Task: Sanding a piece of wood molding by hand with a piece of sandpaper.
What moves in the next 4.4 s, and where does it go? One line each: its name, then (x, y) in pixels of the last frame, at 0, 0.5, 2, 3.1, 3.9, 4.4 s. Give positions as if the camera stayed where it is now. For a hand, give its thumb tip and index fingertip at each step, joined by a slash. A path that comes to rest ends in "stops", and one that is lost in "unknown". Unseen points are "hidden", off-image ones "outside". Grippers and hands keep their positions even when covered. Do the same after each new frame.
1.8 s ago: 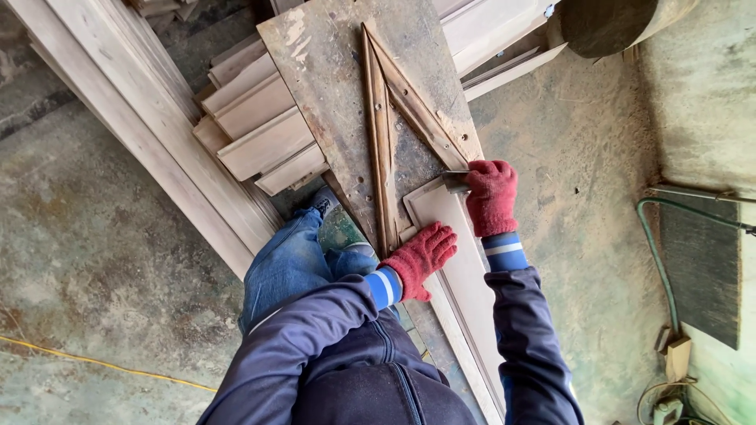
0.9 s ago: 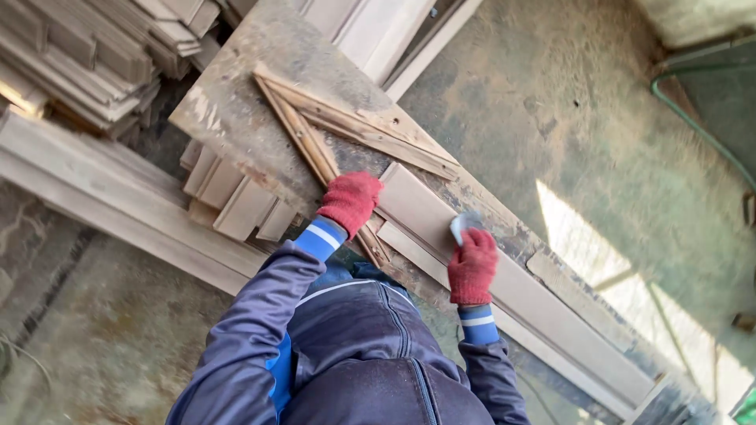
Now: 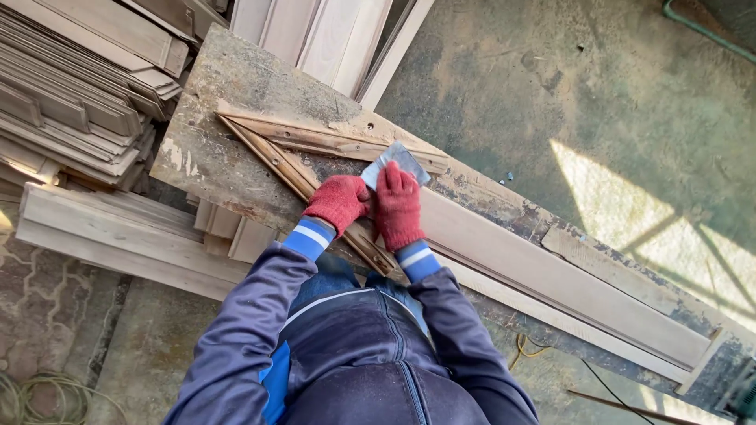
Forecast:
small blue-grey piece of sandpaper: (396, 169) (393, 173) (420, 200) (484, 242) (497, 237) (455, 207)
long pale wood molding board: (543, 272) (540, 271) (529, 268) (534, 268) (542, 264) (537, 256)
left hand: (368, 206)/(363, 200) (362, 210)/(360, 206) (353, 198)/(350, 196) (346, 196)/(343, 193) (344, 194)/(335, 193) (341, 194)/(329, 194)
right hand: (388, 186)/(383, 171) (384, 196)/(383, 176) (379, 219)/(400, 196) (442, 245)/(461, 222) (463, 246)/(464, 232) (430, 224)/(445, 199)

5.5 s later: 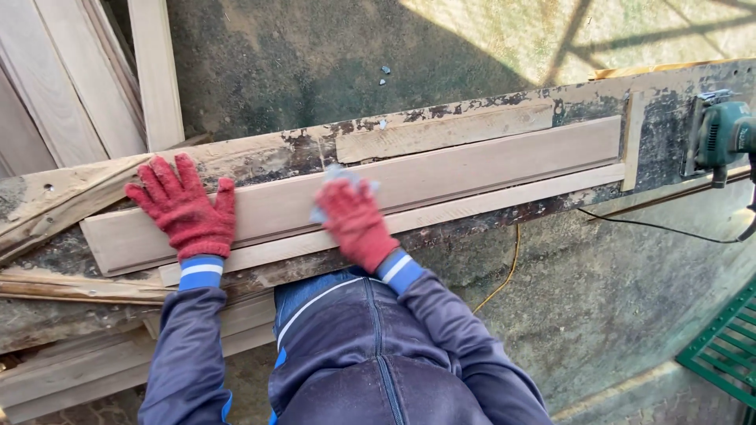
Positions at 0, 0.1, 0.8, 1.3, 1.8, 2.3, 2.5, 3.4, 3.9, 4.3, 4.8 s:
small blue-grey piece of sandpaper: (343, 192) (358, 189) (461, 167) (472, 169) (491, 166) (484, 161) (415, 175) (309, 191) (273, 185) (495, 172) (471, 171)
long pale wood molding board: (360, 194) (363, 190) (361, 194) (356, 194) (354, 192) (352, 193) (351, 195) (343, 202) (343, 195) (354, 190) (356, 194)
left hand: (232, 178)/(182, 150) (231, 177)/(182, 150) (225, 179)/(179, 152) (225, 178)/(177, 148) (223, 176)/(175, 147) (222, 175)/(172, 147) (218, 175)/(167, 148) (218, 178)/(167, 150) (219, 179)/(172, 151) (222, 177)/(174, 151) (350, 157)/(314, 131)
right hand: (338, 213)/(331, 184) (350, 213)/(344, 184) (445, 185)/(441, 170) (449, 188)/(453, 161) (466, 179)/(471, 155) (454, 178)/(462, 154) (399, 193)/(397, 168) (290, 231)/(279, 197) (257, 227)/(244, 189) (465, 173)/(488, 150) (444, 188)/(453, 158)

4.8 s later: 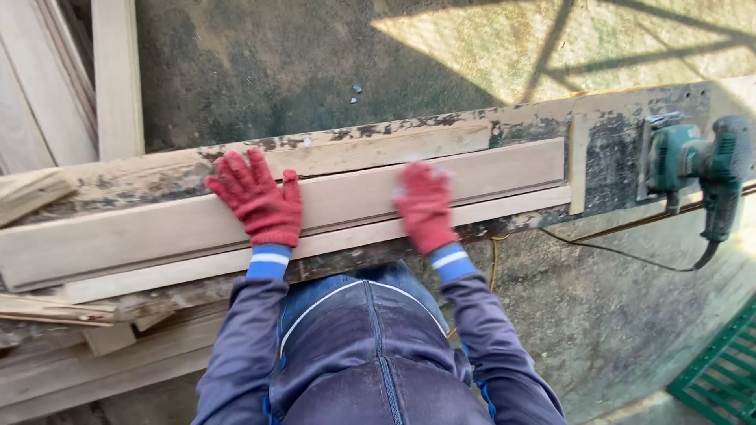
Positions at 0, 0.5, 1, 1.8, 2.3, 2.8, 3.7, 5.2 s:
small blue-grey piece of sandpaper: (421, 182) (399, 195) (402, 193) (509, 166) (494, 172) (517, 174) (510, 193) (485, 173)
long pale wood molding board: (295, 207) (324, 209) (326, 208) (333, 201) (338, 198) (337, 196) (335, 196) (332, 189)
left hand: (290, 170)/(245, 144) (319, 169)/(276, 144) (315, 171)/(272, 144) (310, 163)/(267, 136) (313, 162)/(269, 134) (312, 161)/(268, 136) (313, 161)/(271, 133) (310, 156)/(268, 130)
right hand: (394, 200)/(401, 169) (380, 226)/(376, 193) (392, 225)/(381, 201) (486, 176)/(502, 147) (487, 175)/(497, 156) (507, 185)/(522, 168) (503, 198)/(516, 173) (464, 184)/(484, 156)

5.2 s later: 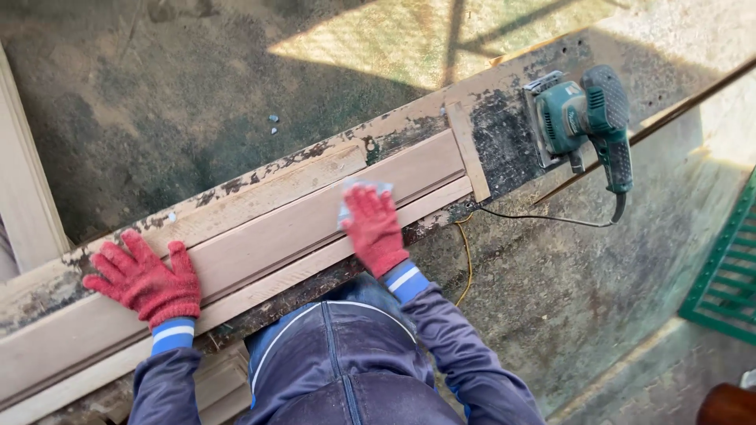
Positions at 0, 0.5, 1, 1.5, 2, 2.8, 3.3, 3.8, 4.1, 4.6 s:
small blue-grey piece of sandpaper: (364, 199) (345, 217) (399, 184) (428, 172) (432, 168) (420, 159) (438, 136) (429, 135) (433, 125) (435, 127)
long pale wood molding board: (219, 264) (207, 273) (219, 266) (250, 250) (247, 240) (229, 226) stops
left hand: (178, 245)/(126, 234) (187, 242)/(131, 233) (261, 211)/(228, 184) (332, 197)/(307, 163) (328, 196)/(303, 163) (324, 186)/(302, 155) stops
right hand: (349, 216)/(353, 186) (327, 244)/(322, 217) (378, 197)/(385, 172) (408, 174)/(428, 152) (412, 171)/(438, 155) (404, 159)/(431, 146) (419, 136)/(447, 124) (407, 133)/(434, 120) (412, 125)/(438, 112) (415, 129)/(442, 115)

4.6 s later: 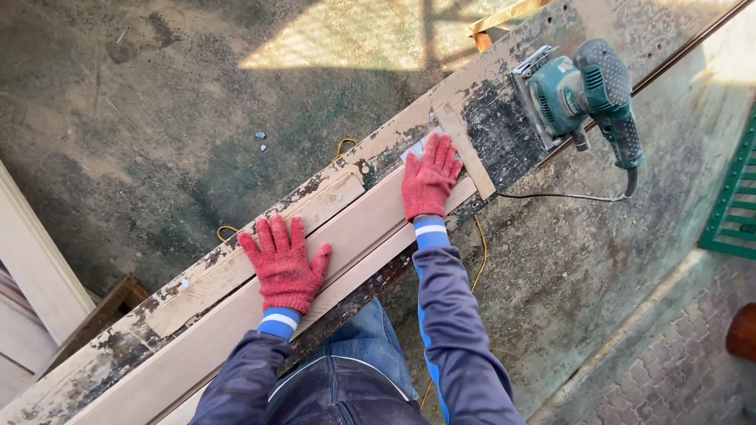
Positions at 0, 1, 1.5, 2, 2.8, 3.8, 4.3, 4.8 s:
small blue-grey piece of sandpaper: (429, 151) (416, 191) (427, 170) (434, 154) (416, 219) (339, 278) (390, 257) (308, 317)
long pale wood molding board: (248, 309) (247, 310) (250, 316) (238, 332) (223, 364) (221, 376) (225, 363) (224, 375)
left hand: (328, 246)/(297, 219) (327, 247)/(296, 219) (329, 249)/(298, 222) (328, 253)/(296, 225) (217, 342)/(168, 359) (209, 377)/(166, 393) (203, 380)/(157, 394) (205, 382)/(157, 397)
right hand: (408, 157)/(433, 136) (396, 194)/(425, 175) (401, 174)/(426, 153) (413, 161)/(436, 136) (410, 245)/(397, 221) (342, 301)/(320, 288) (393, 281)/(369, 266) (330, 336)/(301, 330)

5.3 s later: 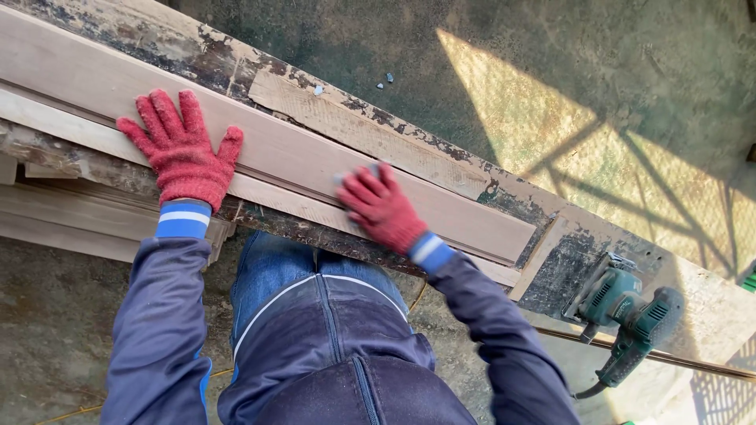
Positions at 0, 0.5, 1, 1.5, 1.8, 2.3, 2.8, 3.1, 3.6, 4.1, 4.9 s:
small blue-grey piece of sandpaper: (359, 183) (454, 220) (471, 200) (461, 214) (525, 241) (530, 243) (357, 186) (413, 222) (249, 155) (5, 43) (35, 60)
long pale wood molding board: (248, 144) (257, 142) (278, 142) (283, 140) (276, 144) (282, 143) (275, 150) (268, 161) (273, 172) (224, 138) (221, 138)
left hand: (238, 131)/(183, 89) (236, 130)/(181, 90) (237, 127)/(184, 89) (244, 128)/(191, 86) (241, 132)/(188, 92) (250, 128)/(199, 86) (259, 132)/(214, 95) (253, 143)/(213, 106) (66, 91)/(36, 77) outside outside
right hand: (351, 218)/(341, 189) (432, 241)/(429, 214) (437, 220)/(448, 192) (438, 223)/(453, 197) (501, 240)/(521, 221) (510, 243)/(529, 226) (333, 209)/(330, 177) (391, 238)/(392, 212) (226, 176)/(222, 145) outside outside/(15, 60)

